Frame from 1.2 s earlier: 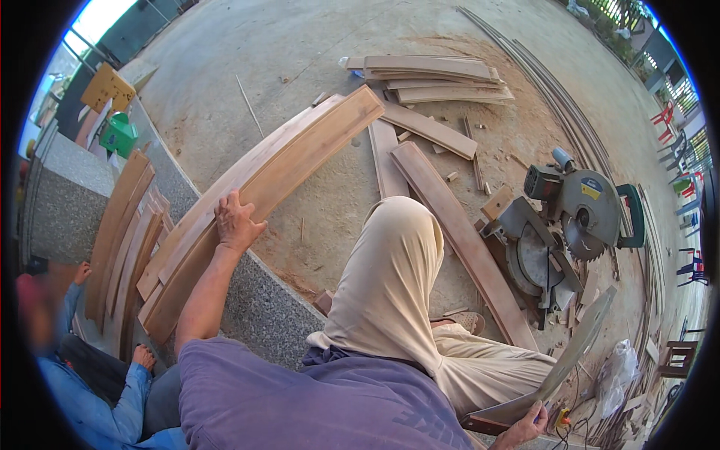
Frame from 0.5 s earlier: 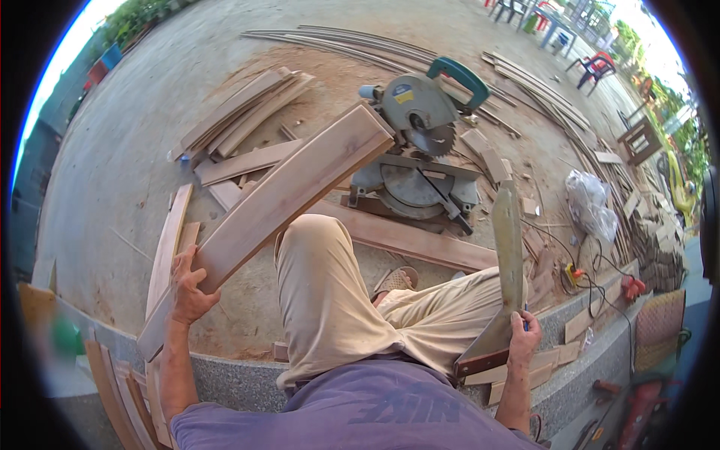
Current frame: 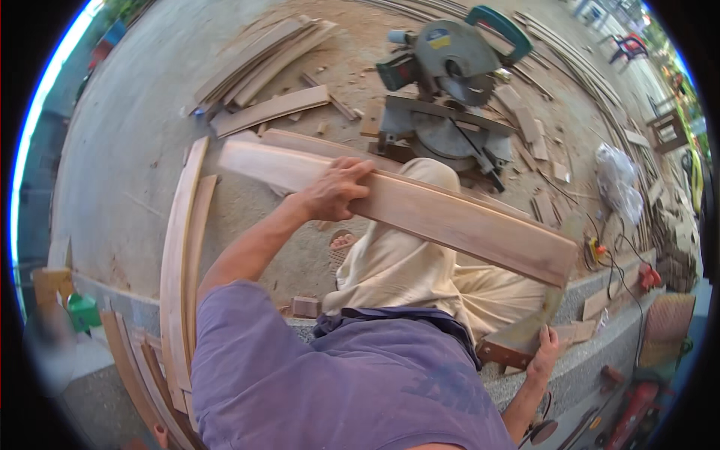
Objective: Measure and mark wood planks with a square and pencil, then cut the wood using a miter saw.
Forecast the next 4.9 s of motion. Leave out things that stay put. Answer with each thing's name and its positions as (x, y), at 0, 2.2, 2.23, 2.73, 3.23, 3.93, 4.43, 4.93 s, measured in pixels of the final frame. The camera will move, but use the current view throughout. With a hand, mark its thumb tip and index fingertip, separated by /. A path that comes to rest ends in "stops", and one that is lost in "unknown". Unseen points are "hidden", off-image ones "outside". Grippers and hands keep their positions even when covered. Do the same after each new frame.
metal try square with wooden handle: (540, 313) (504, 218) (506, 221) (525, 232) (526, 230) stops
blue pencil: hidden hidden hidden hidden hidden (559, 273) (552, 264) (536, 318)
grooved wooden plank: (399, 205) (650, 311) (650, 312) (642, 308) (634, 289) (599, 253) (585, 245) (599, 244)
left hand: (348, 212)/(357, 197) (450, 285)/(463, 245) (453, 285)/(467, 245) (476, 289)/(497, 251) stops
right hand: (544, 326)/(541, 325) (538, 266)/(530, 263) (538, 265)/(529, 263) (538, 265)/(528, 262) (535, 269)/(529, 263) (562, 271)/(562, 261) (551, 262)/(553, 252) (523, 319)/(520, 312)

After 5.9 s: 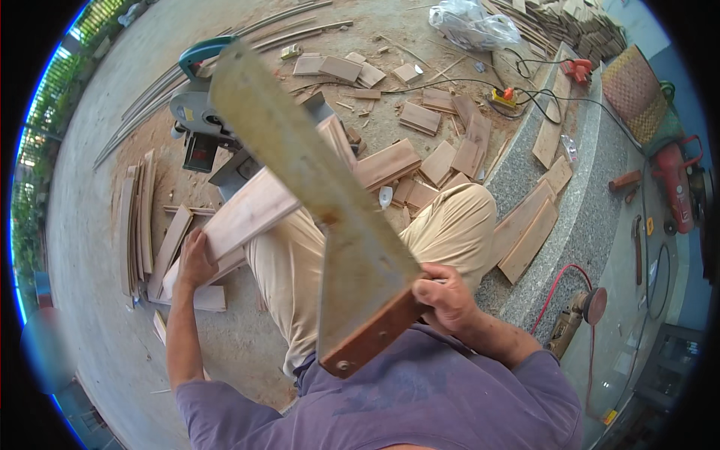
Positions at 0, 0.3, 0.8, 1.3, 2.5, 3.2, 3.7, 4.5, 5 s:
metal try square with wooden handle: (332, 219) (504, 138) (413, 110) (226, 190) (222, 150) (276, 118) (280, 219) (239, 223) (254, 222)
grooved wooden plank: (253, 208) (283, 197) (235, 252) (207, 271) stops
grooved wooden plank: (161, 326) (161, 326) (161, 326) (203, 429) (178, 442) outside (134, 380) (168, 336) (210, 329)
left hand: (214, 262)/(207, 235) (258, 233)/(255, 216) (260, 251)/(256, 245) (241, 419)/(233, 427) (231, 404)/(215, 409) (257, 353)/(238, 352) (244, 343)/(228, 324) (307, 314)/(282, 303) (323, 320)/(287, 298)
right hand: (418, 282)/(403, 274) (539, 234)/(517, 209) (492, 191)/(461, 181) (310, 204)/(300, 203) (315, 161)/(303, 166) (401, 153)/(373, 144) (357, 246)/(352, 233) (289, 108)/(293, 117) (335, 231)/(329, 228)

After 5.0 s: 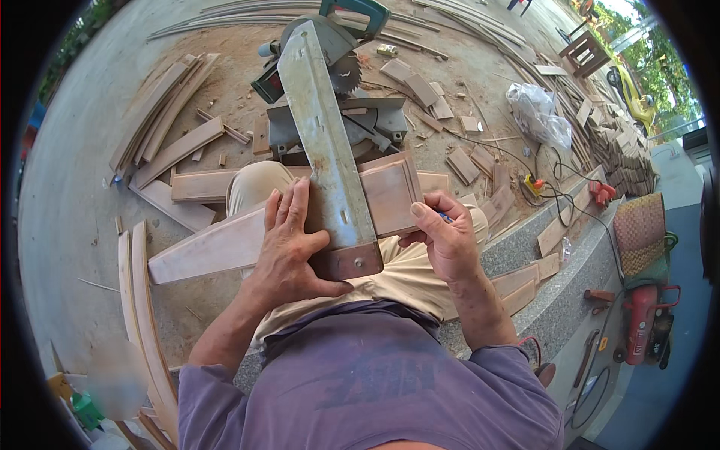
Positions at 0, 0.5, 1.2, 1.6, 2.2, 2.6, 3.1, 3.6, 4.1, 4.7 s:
metal try square with wooden handle: (330, 163) (349, 160) (321, 151) (306, 165) (322, 177) (347, 161) (357, 159) stops
blue pencil: (443, 216) (448, 220) hidden hidden (438, 224) (436, 223) (430, 215) (443, 228) (450, 195) (412, 176)
grooved wooden plank: (276, 225) (283, 227) (242, 232) (245, 232) (275, 230) (281, 225) (283, 224) (279, 228) stops
left hand: (342, 282)/(317, 247) (364, 280)/(332, 222) (360, 271)/(351, 221) (341, 281)/(326, 243) (327, 281)/(304, 250) (357, 272)/(334, 226) (365, 265)/(348, 212) (364, 265)/(346, 211) (366, 261)/(348, 210) (369, 260)/(348, 210)
right hand: (419, 205)/(408, 202) (421, 208)/(412, 205) (448, 179)/(437, 173) (439, 189)/(432, 181) (417, 211)/(408, 207) (414, 209)/(403, 206) (407, 207)/(400, 202) (425, 222)/(415, 209) (442, 199)/(433, 186) (402, 180)/(400, 164)

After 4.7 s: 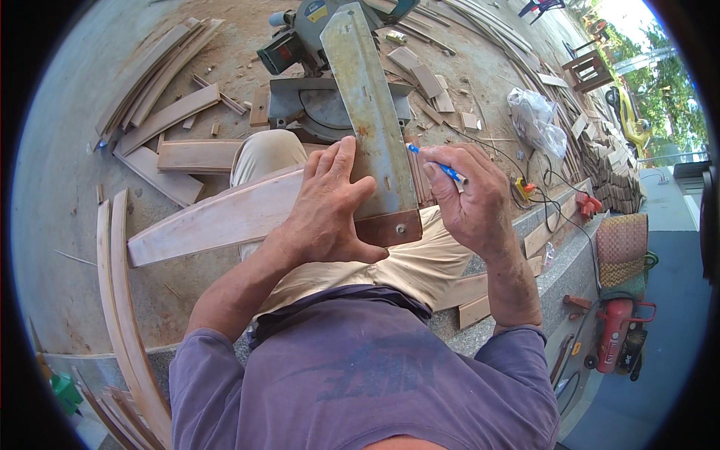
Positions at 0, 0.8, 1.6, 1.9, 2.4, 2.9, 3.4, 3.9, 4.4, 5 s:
metal try square with wooden handle: (371, 135) (371, 134) (306, 192) (385, 169) (565, 214) (538, 194) (422, 112) (276, 129) (254, 136) (260, 135)
blue pencil: (439, 165) (461, 236) (384, 244) (450, 270) hidden hidden hidden hidden hidden hidden
grooved wooden plank: (276, 205) (276, 204) (256, 204) (274, 100) (286, 134) (300, 162) (174, 182) stops
reddish wooden plank: (127, 309) (127, 309) (127, 309) (127, 309) (127, 309) (127, 309) (127, 309) (126, 351) (145, 356) (159, 366)
left hand: (375, 246)/(359, 193) (372, 246)/(359, 191) (209, 243)/(199, 207) (212, 185)/(215, 143) (306, 157)/(316, 133) (316, 179)/(325, 157) (254, 113)/(241, 91) (147, 318)/(134, 321) (158, 326)/(147, 328) (183, 360)/(174, 359)
right hand: (428, 168)/(428, 152) (450, 239)/(446, 233) (361, 248)/(355, 244) (431, 271)/(426, 261) (546, 294)/(546, 272) (533, 276)/(532, 256) (476, 193)/(465, 173) (348, 165)/(342, 158) (315, 155)/(315, 156) (319, 154)/(319, 157)

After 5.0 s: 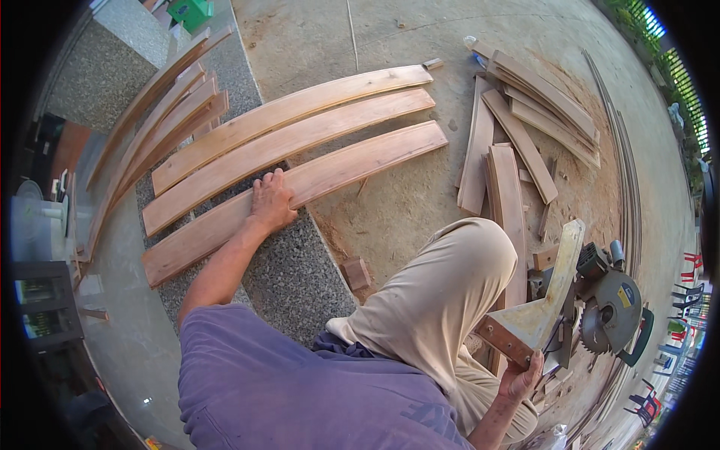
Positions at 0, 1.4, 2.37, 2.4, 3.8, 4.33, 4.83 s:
metal try square with wooden handle: (548, 298) (552, 320) (546, 355) (547, 355) outside (535, 409) (506, 389)
blue pencil: hidden hidden hidden hidden hidden outside (471, 443)
pale wooden plank: (281, 144) (291, 136) (435, 193) (434, 190) (510, 375) stops
left hand: (295, 211)/(291, 197) (311, 150)/(298, 122) (374, 226)/(351, 208) (381, 223)/(356, 207) (480, 417)/(476, 415) (482, 409)/(507, 405) (449, 382)/(468, 378)
right hand: (539, 355)/(535, 351) (536, 371)/(534, 366) (527, 399)/(526, 394) (526, 400)/(525, 395) outside outside (480, 434)/(478, 423)

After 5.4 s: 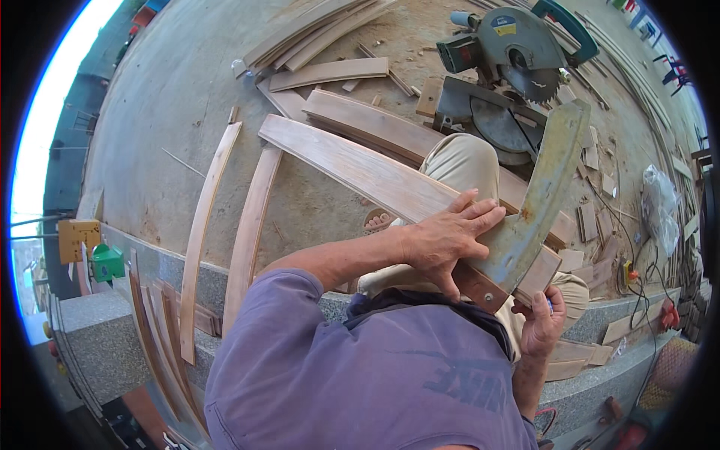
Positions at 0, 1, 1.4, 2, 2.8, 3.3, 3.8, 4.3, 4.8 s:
pale wooden plank: (405, 191) (445, 211) (447, 211) (446, 209) (405, 189) (405, 192) (435, 201) (449, 209) (457, 215)
right hand: (541, 294)/(538, 287) (545, 288)/(535, 278) (541, 290)/(534, 278) (539, 289)/(531, 277) (540, 284)/(537, 275) (542, 279)/(539, 270) (535, 278)/(532, 267) (540, 285)/(530, 273) (543, 280)/(534, 271)

